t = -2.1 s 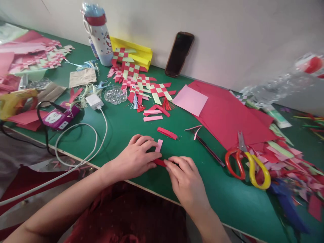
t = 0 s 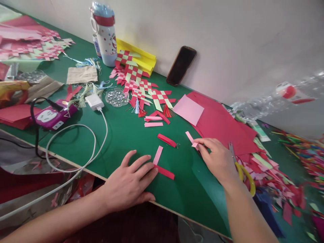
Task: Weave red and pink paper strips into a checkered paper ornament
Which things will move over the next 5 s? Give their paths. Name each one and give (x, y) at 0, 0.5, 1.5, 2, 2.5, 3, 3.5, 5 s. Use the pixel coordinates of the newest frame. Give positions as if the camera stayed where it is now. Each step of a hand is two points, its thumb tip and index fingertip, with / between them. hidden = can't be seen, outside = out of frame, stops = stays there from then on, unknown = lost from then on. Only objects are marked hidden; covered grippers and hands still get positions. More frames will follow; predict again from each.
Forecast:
folded pink paper strip: (192, 140) (177, 161) (176, 162) (176, 162) (175, 163) (187, 129) (181, 126) (181, 126)
folded red paper strip: (167, 140) (167, 140) (167, 140) (167, 140) (167, 140) (167, 140) (167, 139) (169, 165)
left hand: (156, 198)/(157, 170) (155, 196)/(158, 170) (155, 195)/(158, 171) (152, 194)/(155, 178) (150, 192)/(155, 177) (147, 200)/(155, 177) (147, 199)/(155, 177) (148, 197)/(153, 178)
right hand: (198, 143)/(193, 142) (178, 167)/(175, 163) (176, 166)/(172, 163) (174, 166)/(172, 163) (175, 166)/(171, 163) (189, 126)/(185, 124) (170, 142)/(168, 136) (170, 165)/(169, 165)

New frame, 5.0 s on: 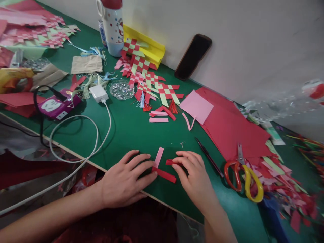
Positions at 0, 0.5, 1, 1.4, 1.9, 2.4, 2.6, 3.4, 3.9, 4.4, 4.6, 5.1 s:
folded red paper strip: (173, 163) (173, 145) (166, 144) (166, 145) (170, 146) (173, 150) (171, 158) (167, 165) (163, 160) (162, 158) (162, 157) (161, 166)
right hand: (174, 163)/(172, 162) (174, 146)/(172, 139) (162, 152)/(162, 151) (164, 155)/(163, 157) (172, 151)/(171, 145) (177, 153)/(175, 153) (178, 159)/(174, 159) (176, 167)/(172, 167) (167, 161)/(163, 162) (167, 163)/(166, 161) (164, 163)/(165, 154) (169, 166)/(163, 159)

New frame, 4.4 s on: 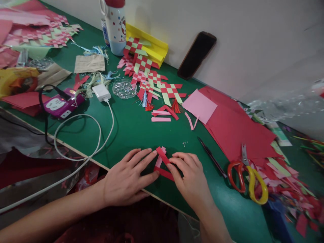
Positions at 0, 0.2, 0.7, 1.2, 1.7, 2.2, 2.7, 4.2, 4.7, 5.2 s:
folded red paper strip: (164, 157) (164, 157) (164, 166) (164, 167) (163, 167) (165, 159) (172, 147) (165, 166) (166, 169) (169, 169)
right hand: (170, 163)/(168, 160) (167, 163)/(167, 154) (171, 165)/(166, 158) (172, 171)/(167, 164) (166, 168)/(165, 167) (170, 162)/(168, 164) (178, 146)/(174, 150) (169, 166)/(162, 165) (174, 171)/(169, 166) (171, 175)/(165, 166)

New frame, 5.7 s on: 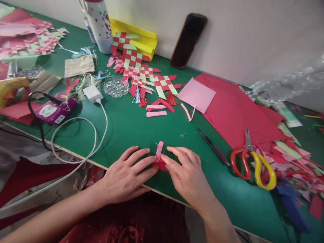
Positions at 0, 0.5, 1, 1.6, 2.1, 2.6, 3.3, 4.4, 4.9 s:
right hand: (170, 162)/(160, 156) (177, 170)/(168, 164) (181, 169)/(178, 160) (162, 154)/(160, 146) (167, 162)/(161, 157) (167, 162)/(161, 157) (182, 173)/(175, 164) (171, 164)/(170, 162) (171, 160)/(172, 164)

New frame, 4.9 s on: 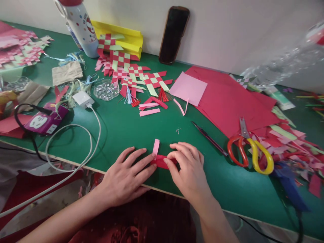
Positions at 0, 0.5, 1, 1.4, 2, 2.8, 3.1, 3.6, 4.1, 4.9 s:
left hand: (151, 187)/(156, 166) (150, 186)/(155, 166) (150, 187)/(155, 166) (151, 186)/(156, 165) (151, 185)/(156, 166) (150, 185)/(158, 165) (150, 185)/(159, 165) (145, 186)/(149, 161) (150, 189)/(154, 166) (150, 166)/(155, 164)
right hand: (168, 156)/(169, 161) (168, 155)/(166, 156) (167, 155)/(162, 157) (167, 156)/(162, 157) (170, 161)/(166, 162) (160, 190)/(166, 166) (173, 182)/(173, 163) (159, 179)/(157, 163) (163, 179)/(158, 163) (173, 157)/(167, 145)

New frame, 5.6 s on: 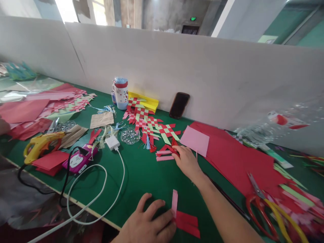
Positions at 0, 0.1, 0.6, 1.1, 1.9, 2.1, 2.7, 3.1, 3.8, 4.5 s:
folded pink paper strip: (175, 203) (175, 203) (175, 203) (175, 203) (175, 203) (175, 203) (175, 203) (175, 203) (173, 207) (177, 224)
folded red paper strip: (170, 148) (169, 149) (182, 168) (189, 211) (192, 200) (188, 198) (185, 195) (188, 192) stops
left hand: (172, 225)/(174, 224) (171, 227)/(174, 225) outside/(175, 225) outside/(173, 227) outside/(173, 225) outside/(173, 226) outside/(173, 225) outside/(173, 224) outside/(175, 225) (165, 240)/(174, 223)
right hand: (175, 152)/(171, 148) (175, 152)/(171, 149) (185, 164)/(183, 165) (198, 211)/(196, 209) (201, 205)/(199, 204) (196, 203)/(194, 202) (193, 201)/(193, 199) (192, 203)/(189, 190) (175, 199)/(172, 201) (184, 228)/(178, 232)

